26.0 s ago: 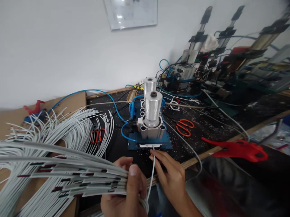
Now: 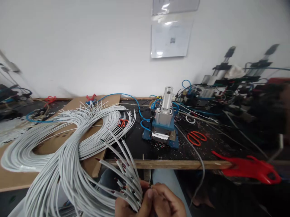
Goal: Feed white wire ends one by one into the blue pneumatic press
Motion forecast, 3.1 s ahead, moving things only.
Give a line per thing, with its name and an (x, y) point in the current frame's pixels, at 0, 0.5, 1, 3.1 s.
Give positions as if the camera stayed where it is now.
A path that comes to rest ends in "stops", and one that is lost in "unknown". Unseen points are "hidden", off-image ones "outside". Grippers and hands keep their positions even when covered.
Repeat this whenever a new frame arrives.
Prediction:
single white wire: hidden hidden (178, 197) (158, 147)

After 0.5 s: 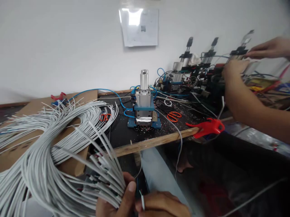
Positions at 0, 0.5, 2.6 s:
single white wire: hidden (165, 162) (144, 128)

